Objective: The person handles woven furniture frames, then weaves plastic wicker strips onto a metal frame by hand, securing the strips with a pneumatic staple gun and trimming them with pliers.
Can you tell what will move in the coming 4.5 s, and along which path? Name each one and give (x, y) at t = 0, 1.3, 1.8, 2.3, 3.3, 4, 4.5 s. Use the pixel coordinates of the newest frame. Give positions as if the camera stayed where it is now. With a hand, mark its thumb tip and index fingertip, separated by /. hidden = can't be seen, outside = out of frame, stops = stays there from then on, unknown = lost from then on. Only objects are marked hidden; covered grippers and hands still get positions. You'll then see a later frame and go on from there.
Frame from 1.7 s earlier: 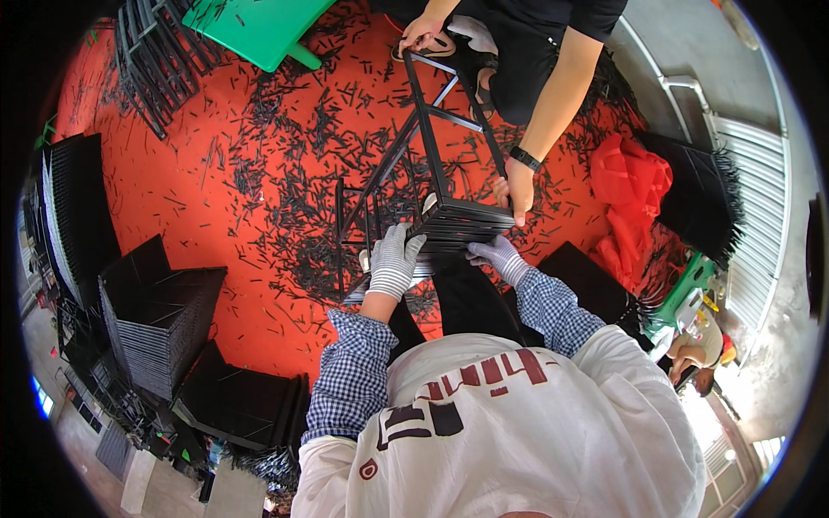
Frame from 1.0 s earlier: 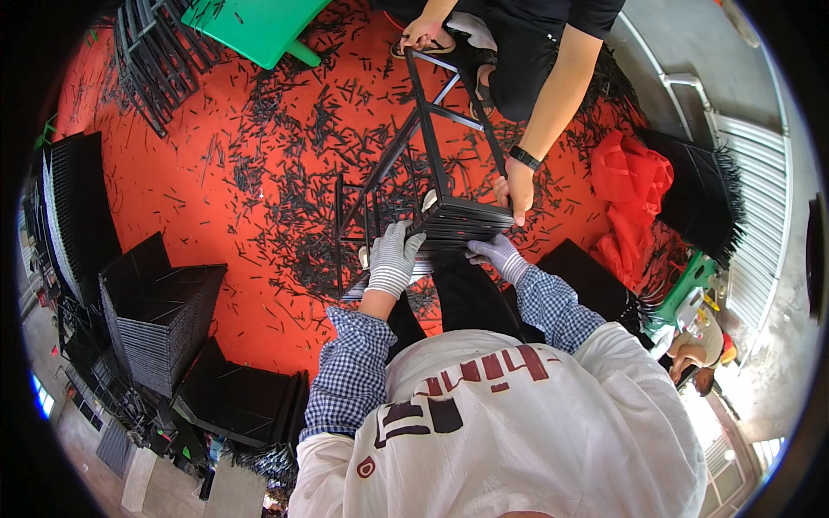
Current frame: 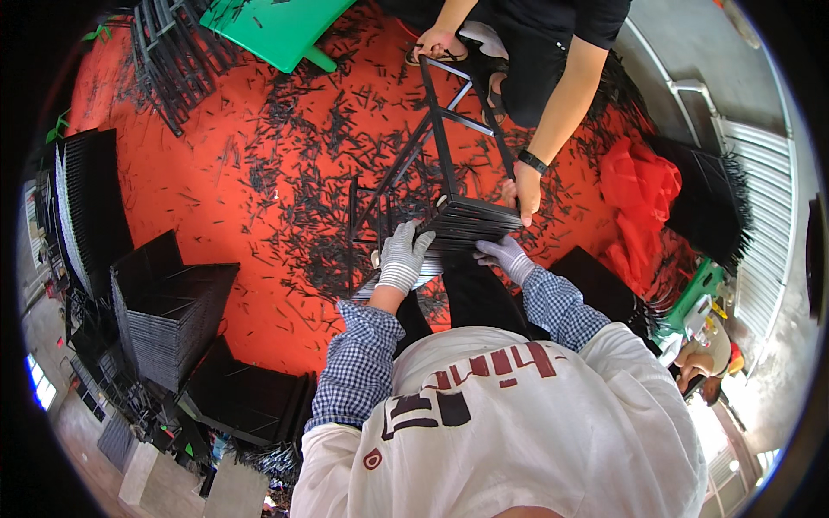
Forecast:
black woven wicker rack with metal frame: (461, 218) (396, 241) stops
left hand: (429, 231)/(414, 220) (316, 314)/(317, 308) (299, 321)/(302, 319) (305, 327)/(307, 322) (329, 325)/(330, 318) (332, 318)/(334, 311) (323, 319)/(325, 312)
right hand: (478, 241)/(476, 238) (465, 208)/(475, 197) (457, 258)/(459, 253) (447, 275)/(447, 273) (489, 216)/(501, 201) (474, 233)/(486, 222) (474, 254)/(482, 248)

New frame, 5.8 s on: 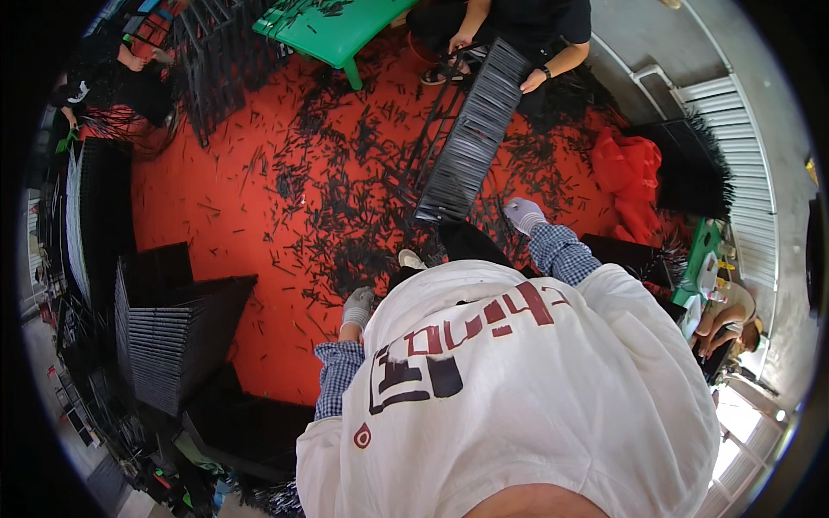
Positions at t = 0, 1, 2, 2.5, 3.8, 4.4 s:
left hand: (369, 287)/(367, 284) (371, 309)/(374, 308) (368, 283)/(365, 280) (312, 240)/(316, 240) (312, 205)/(315, 205) (307, 206)/(310, 208)
right hand: (506, 206)/(510, 204) (517, 250)/(522, 246) (527, 236)/(532, 236) (469, 230)/(474, 229) (470, 239)/(477, 240) (469, 239)/(477, 242)

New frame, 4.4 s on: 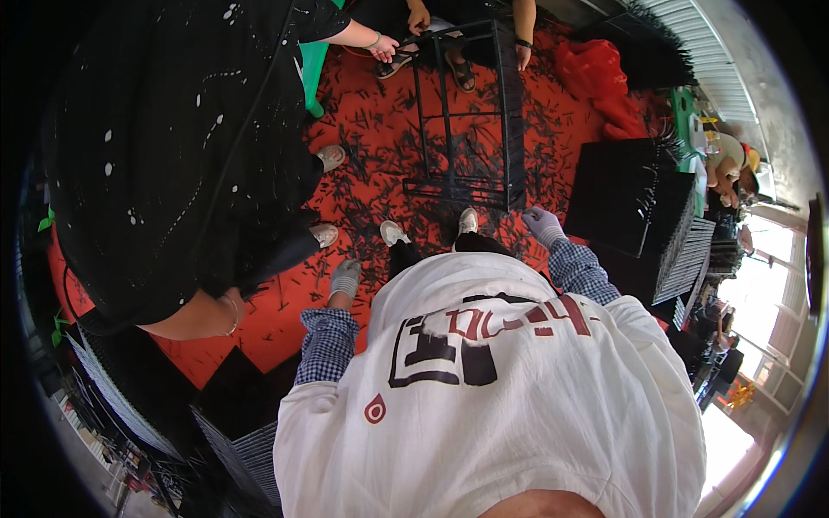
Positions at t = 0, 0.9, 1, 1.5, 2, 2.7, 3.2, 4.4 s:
left hand: (357, 260)/(358, 260) (360, 247)/(362, 257) (366, 255)/(367, 262) (410, 252)/(409, 255) (435, 259)/(433, 263) (444, 250)/(447, 256) (450, 260)/(452, 266) (441, 265)/(437, 268)
right hand: (522, 213)/(527, 211) (522, 211)/(522, 209) (524, 208)/(524, 207) (542, 208)/(543, 208) (546, 196)/(545, 196) (552, 201)/(552, 201) (554, 200)/(552, 200) (544, 197)/(545, 198)

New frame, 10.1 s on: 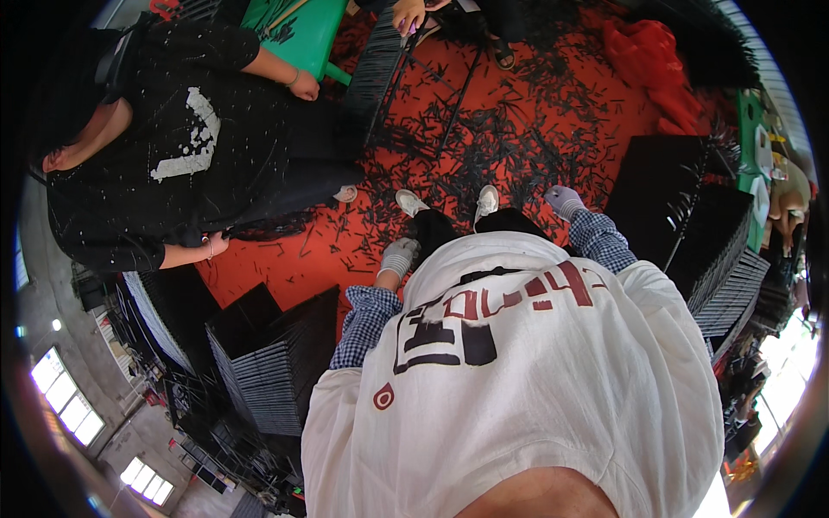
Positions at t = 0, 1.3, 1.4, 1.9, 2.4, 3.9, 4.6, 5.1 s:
left hand: (414, 239)/(417, 243) (415, 239)/(417, 243) (415, 239)/(416, 243) (415, 239)/(417, 244) (404, 233)/(409, 236) (369, 169)/(369, 168) (387, 171)/(390, 174) (387, 197)/(394, 197)
right hand: (545, 192)/(547, 192) (545, 191)/(548, 191) (545, 191)/(548, 190) (545, 191)/(547, 190) (543, 195)/(545, 194) (497, 252)/(499, 253) (514, 237)/(519, 235) (535, 234)/(540, 232)

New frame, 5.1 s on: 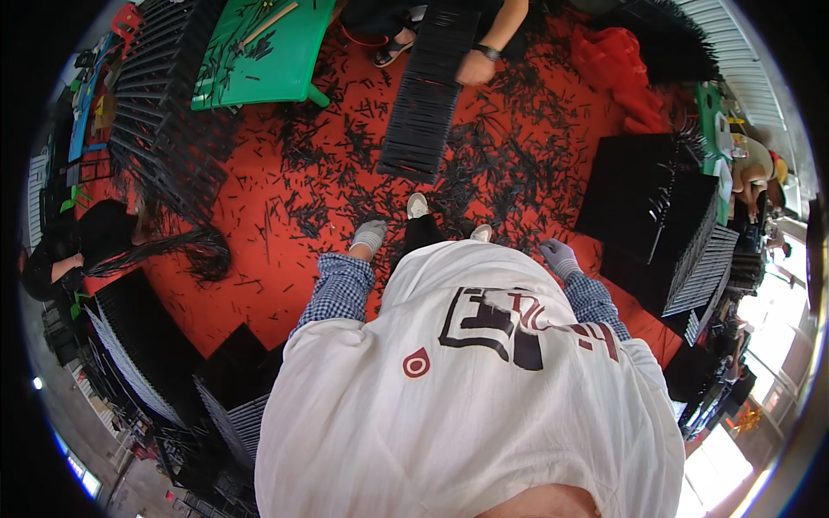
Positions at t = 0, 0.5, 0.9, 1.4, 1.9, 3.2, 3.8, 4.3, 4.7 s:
black woven wicker rack with metal frame: (426, 96) (426, 96) (426, 96) (426, 96) (426, 96) (426, 96) (503, 117) (527, 125) (584, 122)
left hand: (382, 221)/(387, 221) (389, 219)/(392, 219) (388, 222)/(392, 221) (387, 230)/(390, 225) (385, 228)/(387, 226) (372, 192)/(371, 191) (444, 151)/(421, 128) (449, 135)/(430, 142) (516, 104)/(492, 105)
right hand: (539, 244)/(542, 242) (537, 249)/(540, 246) (536, 248)/(539, 244) (534, 244)/(537, 239) (532, 241)/(535, 237) (513, 246)/(517, 245) (511, 293)/(512, 294) (533, 276)/(532, 276) (594, 237)/(592, 238)

